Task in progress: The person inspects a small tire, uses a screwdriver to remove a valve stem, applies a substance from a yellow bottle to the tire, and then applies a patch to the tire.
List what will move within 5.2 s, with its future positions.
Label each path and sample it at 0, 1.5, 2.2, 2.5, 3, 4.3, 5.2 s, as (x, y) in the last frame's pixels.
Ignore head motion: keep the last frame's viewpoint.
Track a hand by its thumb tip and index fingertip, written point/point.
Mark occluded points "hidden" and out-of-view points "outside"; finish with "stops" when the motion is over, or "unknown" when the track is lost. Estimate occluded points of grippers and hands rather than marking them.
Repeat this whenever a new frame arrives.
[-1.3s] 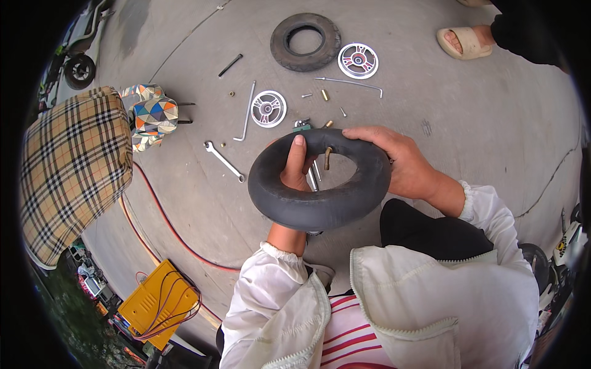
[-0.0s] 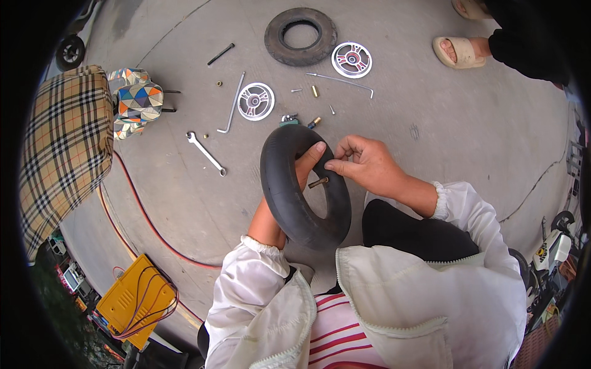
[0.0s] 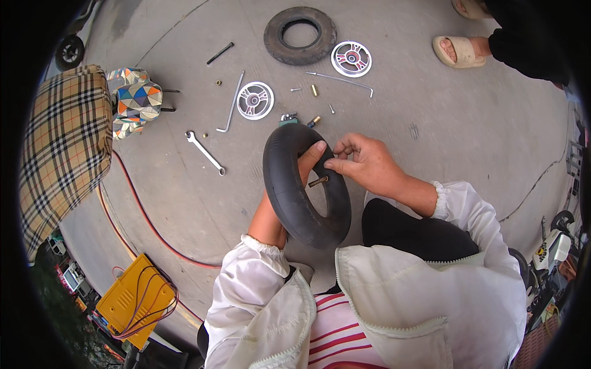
black rubber inner tube: (307, 186) (313, 167) (313, 168) (313, 177) (308, 180) (273, 183) (265, 181)
left hand: (325, 142)/(321, 142) (324, 160)/(327, 159) (323, 161)/(325, 165) (321, 156)/(320, 158) (316, 157)/(316, 167) (299, 172)/(311, 154) (286, 163)/(304, 155)
right hand: (328, 163)/(334, 156) (348, 150)/(347, 157) (346, 152)/(346, 156) (345, 153)/(345, 157) (342, 154)/(343, 158) (351, 150)/(352, 156) (351, 151)/(353, 161)

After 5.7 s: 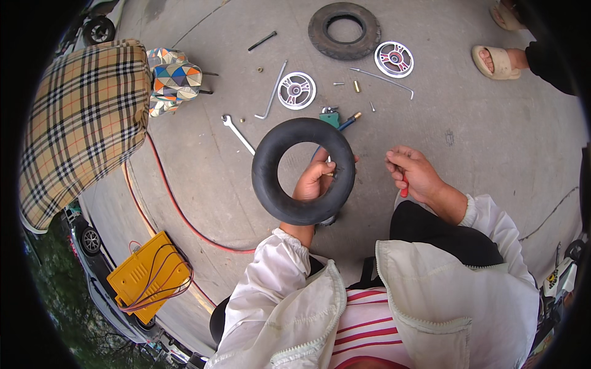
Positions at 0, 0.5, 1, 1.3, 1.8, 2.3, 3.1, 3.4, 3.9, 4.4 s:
black rubber inner tube: (303, 172) (348, 148) (355, 145) (355, 144) (352, 140) (349, 157) (351, 157) stops
small red-handled screwdriver: (404, 184) (407, 174) (409, 173) (408, 173) (406, 180) stops
left hand: (331, 164)/(340, 145) (317, 152)/(310, 142) (310, 147)/(317, 141) (308, 147)/(318, 139) (313, 157)/(309, 124) (308, 147)/(309, 130) (312, 147)/(313, 130) (313, 146)/(314, 131) stops
right hand: (389, 152)/(391, 162) (399, 138)/(383, 151) (398, 140)/(391, 148) (402, 141)/(391, 147) (396, 161)/(385, 159) (389, 157)/(382, 161) (391, 156)/(386, 163) stops

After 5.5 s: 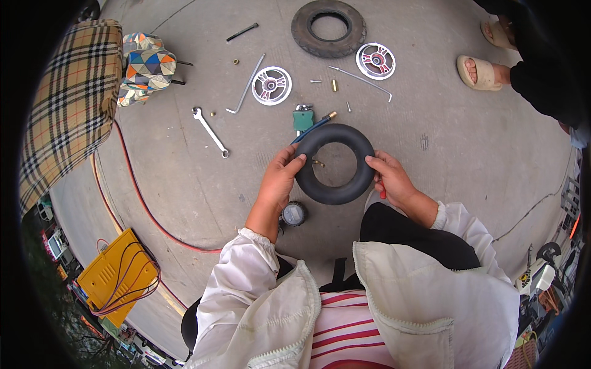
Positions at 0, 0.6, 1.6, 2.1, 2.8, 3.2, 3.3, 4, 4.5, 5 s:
black rubber inner tube: (334, 164) (334, 166) (326, 153) (319, 155) (331, 170) (338, 165) (335, 165) (329, 166) stops
small red-handled screwdriver: (382, 191) (383, 191) (382, 174) hidden hidden hidden hidden hidden (375, 187) (376, 188)
left hand: (304, 155)/(301, 144) (299, 155)/(297, 147) (304, 156)/(310, 142) (318, 160)/(336, 161) (336, 168)/(347, 179) (340, 175)/(346, 175) (338, 174)/(346, 176) (328, 162)/(346, 177) (333, 171)/(347, 176) (335, 163)/(347, 175)
right hand: (368, 156)/(363, 160) (368, 155)/(363, 157) (371, 146)/(354, 140) (359, 143)/(349, 135) (352, 147)/(355, 142) (355, 141)/(351, 149) (354, 142)/(350, 148) (345, 157)/(345, 149) (350, 148)/(347, 155) (352, 151)/(349, 155)

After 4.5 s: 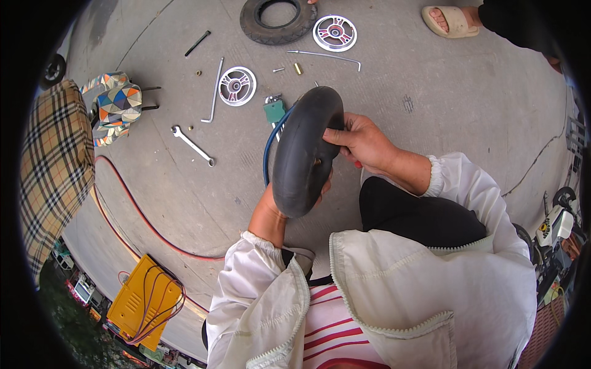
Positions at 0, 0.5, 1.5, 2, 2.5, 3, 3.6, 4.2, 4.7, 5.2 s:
black rubber inner tube: (307, 152) (304, 151) (278, 139) (286, 134) stops
small red-handled screwdriver: (357, 163) (360, 164) (341, 143) (330, 131) (327, 140) stops
left hand: (308, 157)/(326, 159) (309, 148)/(328, 157) (300, 148)/(305, 142) (295, 150)/(300, 140) (297, 152)/(302, 142) stops
right hand: (321, 129)/(322, 136) (325, 131)/(325, 136) (342, 130)/(337, 121) (332, 137)/(323, 128) (328, 145)/(326, 134) (329, 145)/(329, 137) stops

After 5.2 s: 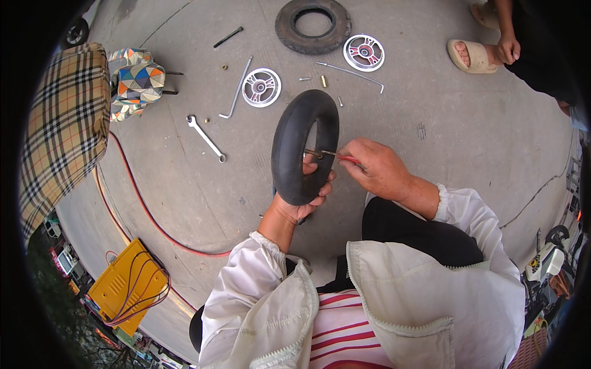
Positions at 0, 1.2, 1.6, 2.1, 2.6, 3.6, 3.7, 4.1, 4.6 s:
black rubber inner tube: (306, 147) (307, 148) (307, 149) (306, 148) (306, 146) (305, 149) (305, 148) (301, 150) (329, 175)
small red-handled screwdriver: (344, 157) (345, 152) (343, 150) (342, 153) (343, 154) (343, 158) (343, 159) (347, 160) (369, 132)
left hand: (314, 163)/(323, 153) (314, 164)/(323, 154) (315, 165)/(321, 157) (315, 164)/(324, 154) (314, 163)/(325, 154) (313, 164)/(325, 150) (314, 163)/(325, 150) (312, 165)/(327, 147) (325, 167)/(338, 162)

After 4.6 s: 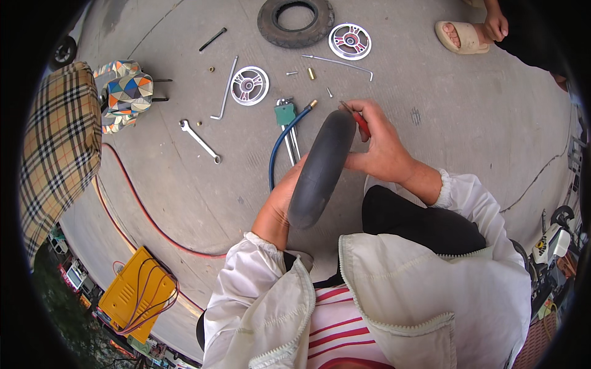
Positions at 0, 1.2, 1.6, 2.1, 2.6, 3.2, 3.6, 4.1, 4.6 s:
black rubber inner tube: (322, 168) (321, 158) (310, 155) (306, 153) (316, 159) (314, 164) (326, 165) (327, 162) (325, 170)
left hand: (317, 160)/(331, 154) (313, 157)/(332, 170) (309, 156)/(336, 177) (308, 156)/(340, 174) (327, 176)/(333, 164) (326, 161)/(335, 164) (332, 170)/(340, 163) (330, 173)/(337, 162) (337, 172)/(332, 149)
right hand: (336, 157)/(346, 107) (332, 135)/(347, 121) (336, 139)/(346, 126) (338, 139)/(345, 124) (339, 137)/(343, 118) (335, 139)/(341, 121) (338, 139)/(348, 125) (337, 132)/(339, 125) (330, 144)/(338, 120)

